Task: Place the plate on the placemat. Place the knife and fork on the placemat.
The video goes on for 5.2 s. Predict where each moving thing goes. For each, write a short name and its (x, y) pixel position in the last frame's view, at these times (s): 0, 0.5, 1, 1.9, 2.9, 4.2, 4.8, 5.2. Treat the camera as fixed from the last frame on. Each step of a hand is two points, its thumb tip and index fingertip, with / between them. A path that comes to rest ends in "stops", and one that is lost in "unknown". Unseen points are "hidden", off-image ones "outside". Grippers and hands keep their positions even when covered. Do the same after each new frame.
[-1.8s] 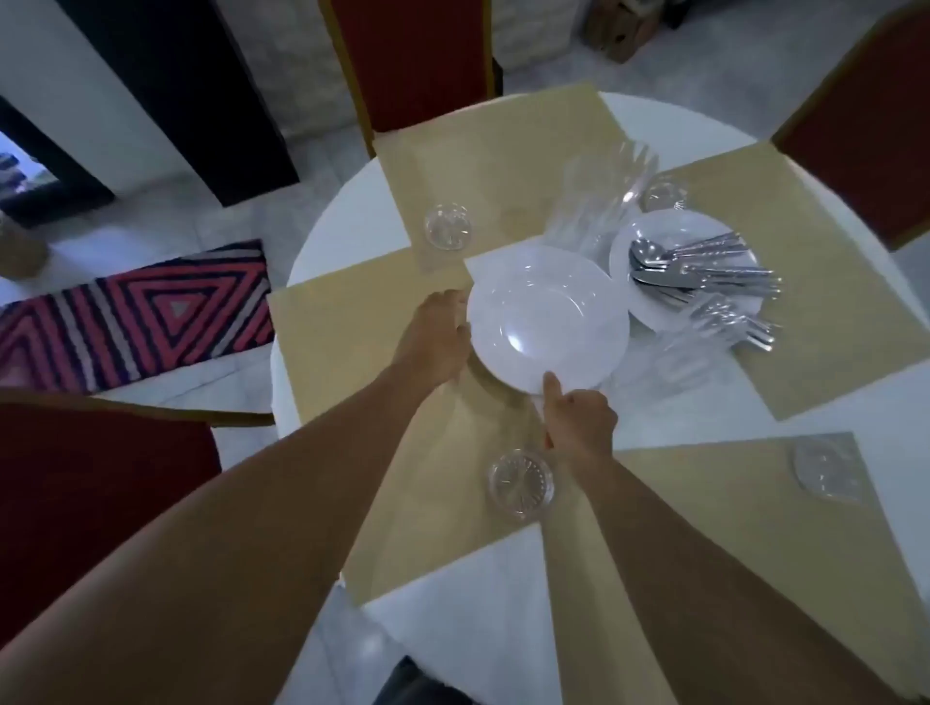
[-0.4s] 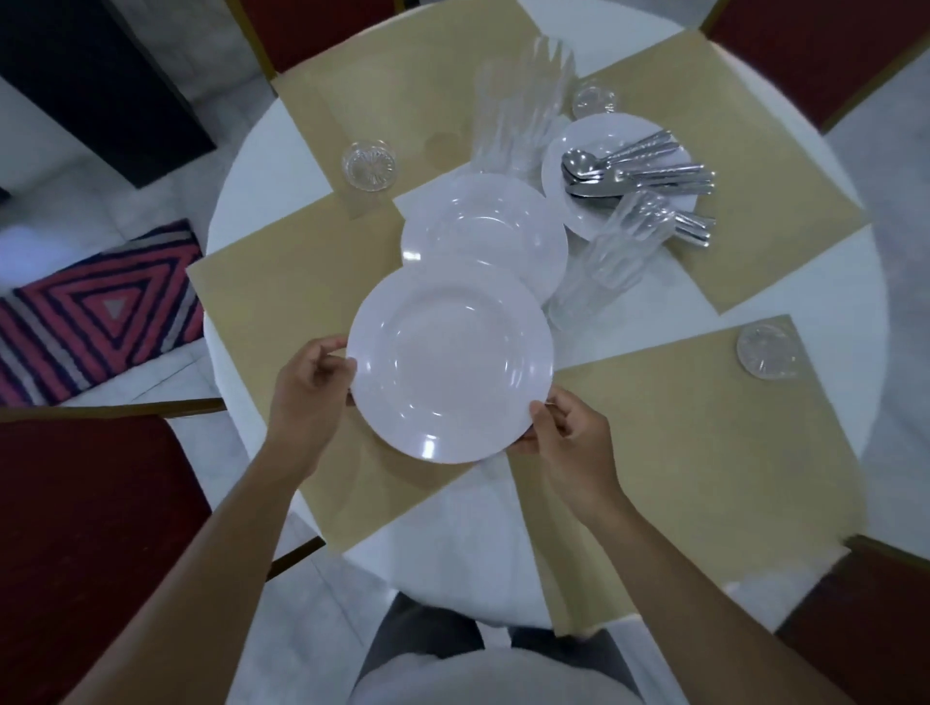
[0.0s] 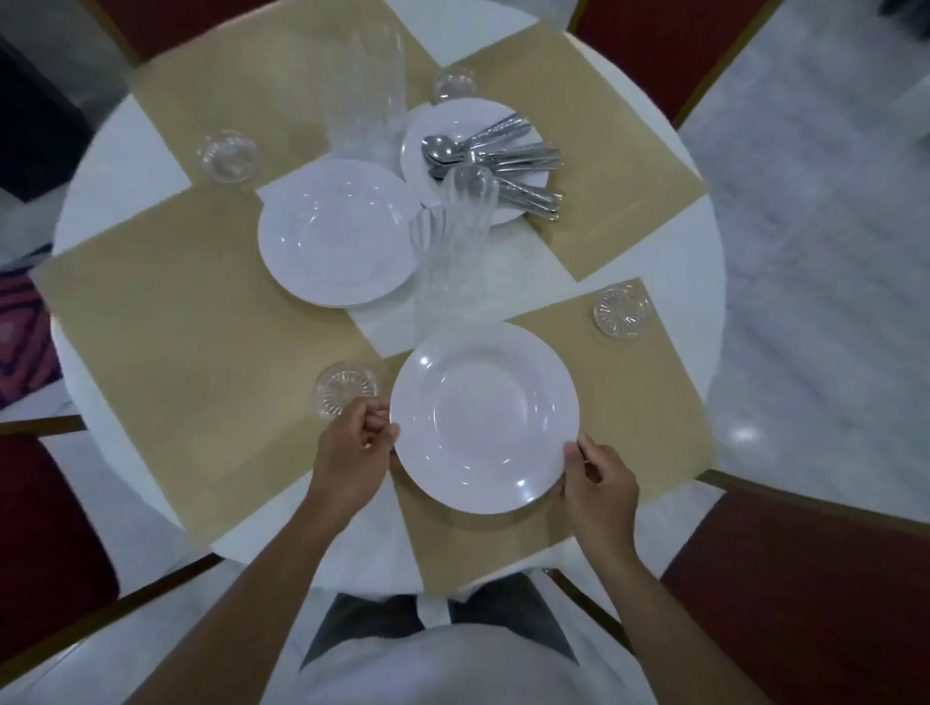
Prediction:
white plate: (484, 417) (563, 420) stops
silver table knife: hidden hidden hidden (510, 203) (536, 279) (416, 490) stops
silver fork: hidden hidden hidden hidden (519, 189) (497, 433) (480, 442) (459, 465)
left hand: (391, 427)/(392, 408) (489, 432)/(491, 417) (510, 350)/(515, 331) (538, 218)/(541, 223) (568, 327)/(560, 319) (444, 548)/(434, 544) (441, 538)/(424, 559) (396, 506)/(379, 496)
right hand: (574, 445)/(562, 440) (655, 439)/(652, 427) (680, 388)/(677, 372) (600, 195)/(586, 188) (537, 188)/(539, 192) (501, 455)/(496, 450) (489, 463)/(484, 454) (468, 489)/(468, 476)

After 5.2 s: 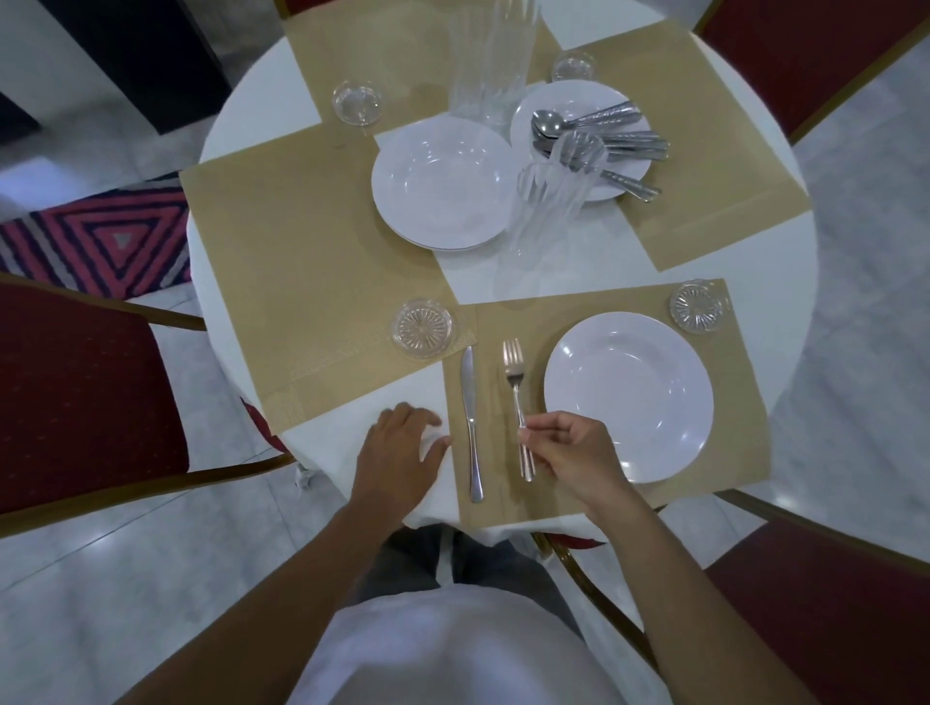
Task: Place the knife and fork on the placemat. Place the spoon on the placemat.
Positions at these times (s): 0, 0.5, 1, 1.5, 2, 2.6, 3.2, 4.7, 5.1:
silver fork: (519, 407) (501, 417) stops
silver spoon: hidden hidden hidden hidden hidden (574, 124) (578, 123) (528, 394) (522, 415)
left hand: (451, 435)/(436, 424) (458, 457)/(442, 394) (455, 444)/(445, 393) (576, 286)/(589, 267) (597, 273)/(608, 235) (597, 274)/(604, 240) (596, 279)/(598, 245) (448, 415)/(452, 392) (457, 457)/(454, 406)
right hand: (522, 431)/(524, 421) (504, 440)/(505, 435) (511, 426)/(509, 432) (648, 305)/(641, 301) (643, 153)/(630, 147) (597, 110)/(589, 109) (601, 115)/(591, 117) (532, 402)/(526, 407) (531, 420)/(526, 430)

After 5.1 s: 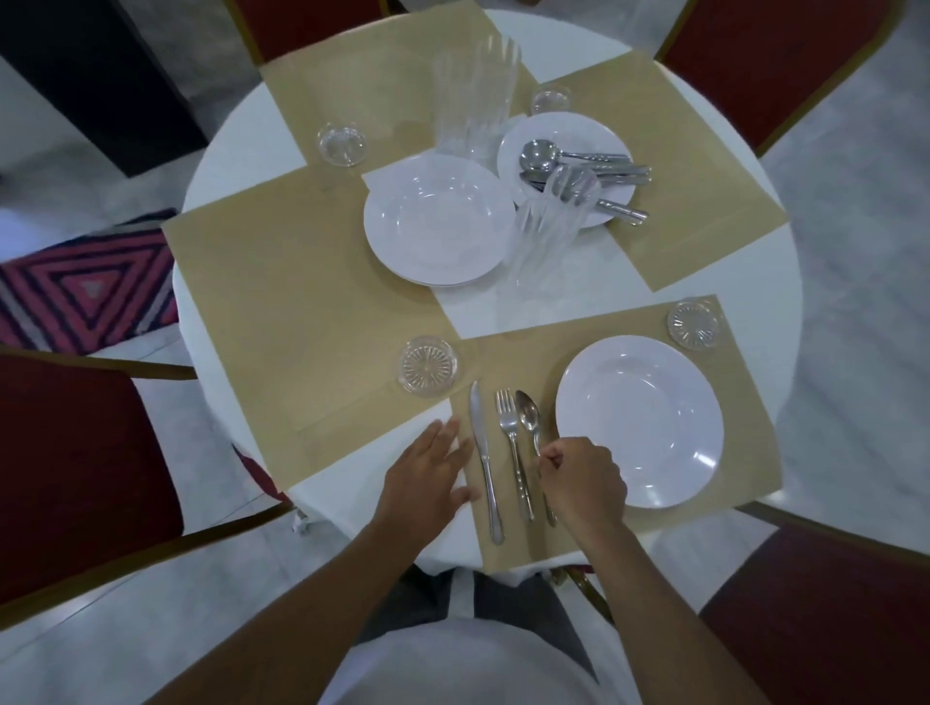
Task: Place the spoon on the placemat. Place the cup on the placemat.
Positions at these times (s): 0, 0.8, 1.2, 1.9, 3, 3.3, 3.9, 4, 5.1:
tall clear glass: (561, 217) (561, 217) (561, 217) (558, 216) (737, 295) (735, 300) (693, 249) stops
left hand: (475, 497)/(466, 443) (471, 463)/(476, 439) (542, 355)/(548, 342) (570, 332)/(577, 296) (566, 331)/(575, 303) (566, 337)/(572, 306) (622, 312)/(621, 302) (626, 313)/(622, 302) (600, 278)/(598, 286)
right hand: (548, 453)/(543, 463) (550, 451)/(545, 453) (618, 346)/(609, 357) (563, 243)/(573, 175) (740, 302)/(777, 268) (738, 312)/(776, 277) (756, 348)/(758, 333) (756, 348)/(750, 339) (720, 294)/(715, 295)

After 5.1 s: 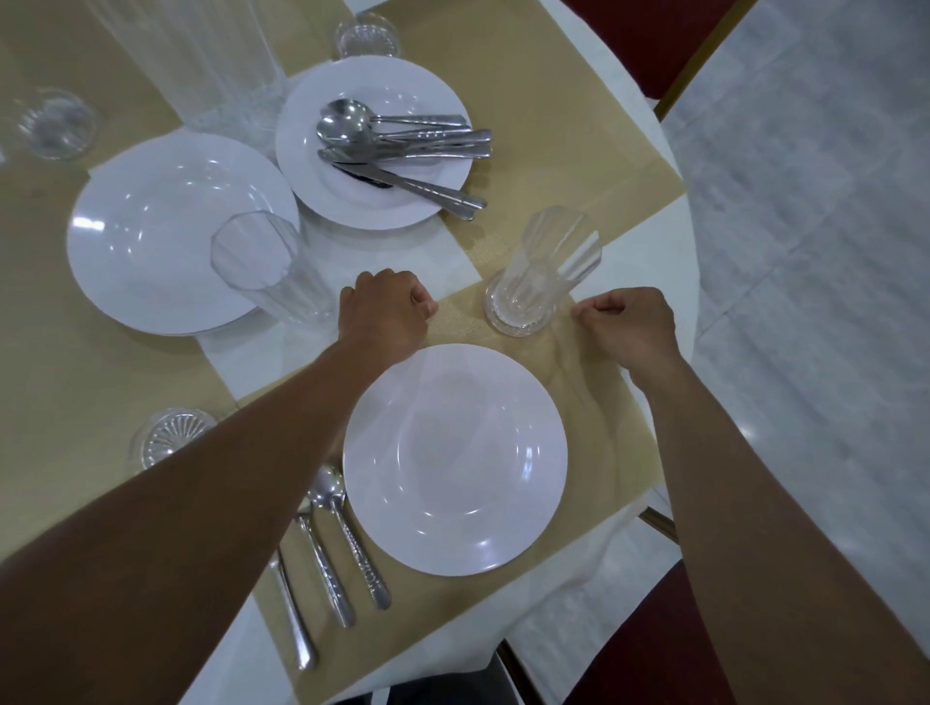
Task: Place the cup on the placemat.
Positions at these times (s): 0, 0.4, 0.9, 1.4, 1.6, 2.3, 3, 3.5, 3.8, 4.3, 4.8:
silver fork: (321, 558) (321, 558) (321, 558) (321, 558) (321, 558) (321, 558) (321, 558) (321, 558) (321, 558) (307, 524) (309, 532)
tan placemat: (439, 477) (440, 467) (441, 464) stops
left hand: (426, 296)/(426, 306) (413, 296)/(420, 304) (413, 291)/(414, 284) (264, 445)/(287, 431) (230, 538)/(241, 520) (258, 588)/(236, 532) (349, 461)/(343, 437) (291, 464)/(295, 433) (220, 540)/(221, 508) (299, 622)/(261, 532) (300, 621)/(262, 533)
right hand: (583, 308)/(575, 310) (569, 294)/(566, 298) (574, 294)/(571, 300) (580, 322)/(585, 326) (579, 319)/(592, 318) (588, 323)/(584, 336) (553, 422)/(554, 408) (562, 415)/(583, 392) (419, 503)/(420, 483) (321, 571)/(328, 555) (321, 577)/(327, 559)

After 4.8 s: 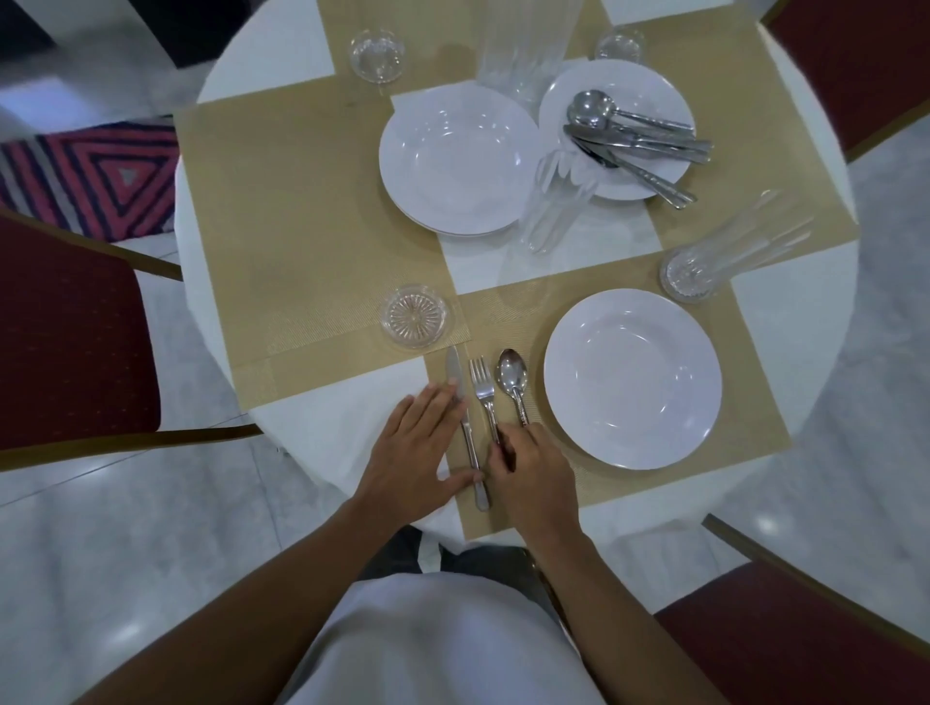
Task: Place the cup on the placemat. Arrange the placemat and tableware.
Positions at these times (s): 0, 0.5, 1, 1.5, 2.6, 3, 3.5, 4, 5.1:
left hand: (480, 468)/(458, 398) (466, 457)/(443, 394) (454, 465)/(433, 396) (457, 465)/(435, 394) (457, 464)/(435, 392) (455, 465)/(434, 393) (443, 461)/(434, 395) (413, 457)/(428, 406) (246, 354)/(258, 297)
right hand: (495, 444)/(499, 434) (528, 444)/(532, 433) (529, 447)/(536, 440) (497, 447)/(500, 437) (534, 451)/(540, 440) (533, 450)/(539, 442) (533, 446)/(537, 444) (500, 442)/(504, 426) (279, 352)/(320, 315)

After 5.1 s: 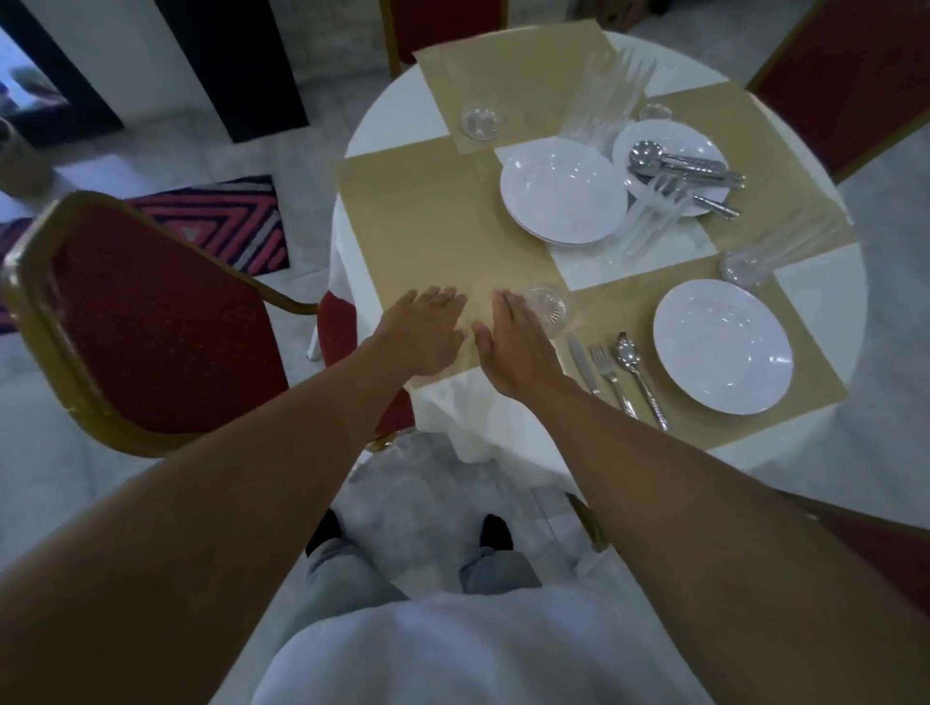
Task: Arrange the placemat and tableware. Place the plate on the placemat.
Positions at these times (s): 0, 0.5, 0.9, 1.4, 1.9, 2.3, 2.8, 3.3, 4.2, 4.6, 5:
white plate: (564, 190) (564, 190) (564, 190) (564, 190) (564, 190) (564, 190) (564, 190) (564, 190) (561, 182) (530, 186) (452, 222)
left hand: (459, 325)/(457, 285) (306, 290)/(320, 258) (282, 232)/(306, 215) (275, 170)/(305, 162) (254, 76)/(291, 80) (331, 76)/(370, 89) (446, 90)/(475, 106) (526, 122)/(556, 127) (537, 129)/(558, 115) (521, 130)/(537, 130) (458, 169)/(479, 172)
right hand: (477, 325)/(496, 300) (339, 301)/(373, 289) (333, 246)/(370, 249) (325, 211)/(352, 212) (320, 144)/(353, 148) (377, 138)/(402, 150) (445, 141)/(461, 148) (522, 194)/(539, 208) (541, 220)/(562, 240) (506, 217)/(528, 230) (427, 259)/(430, 274)

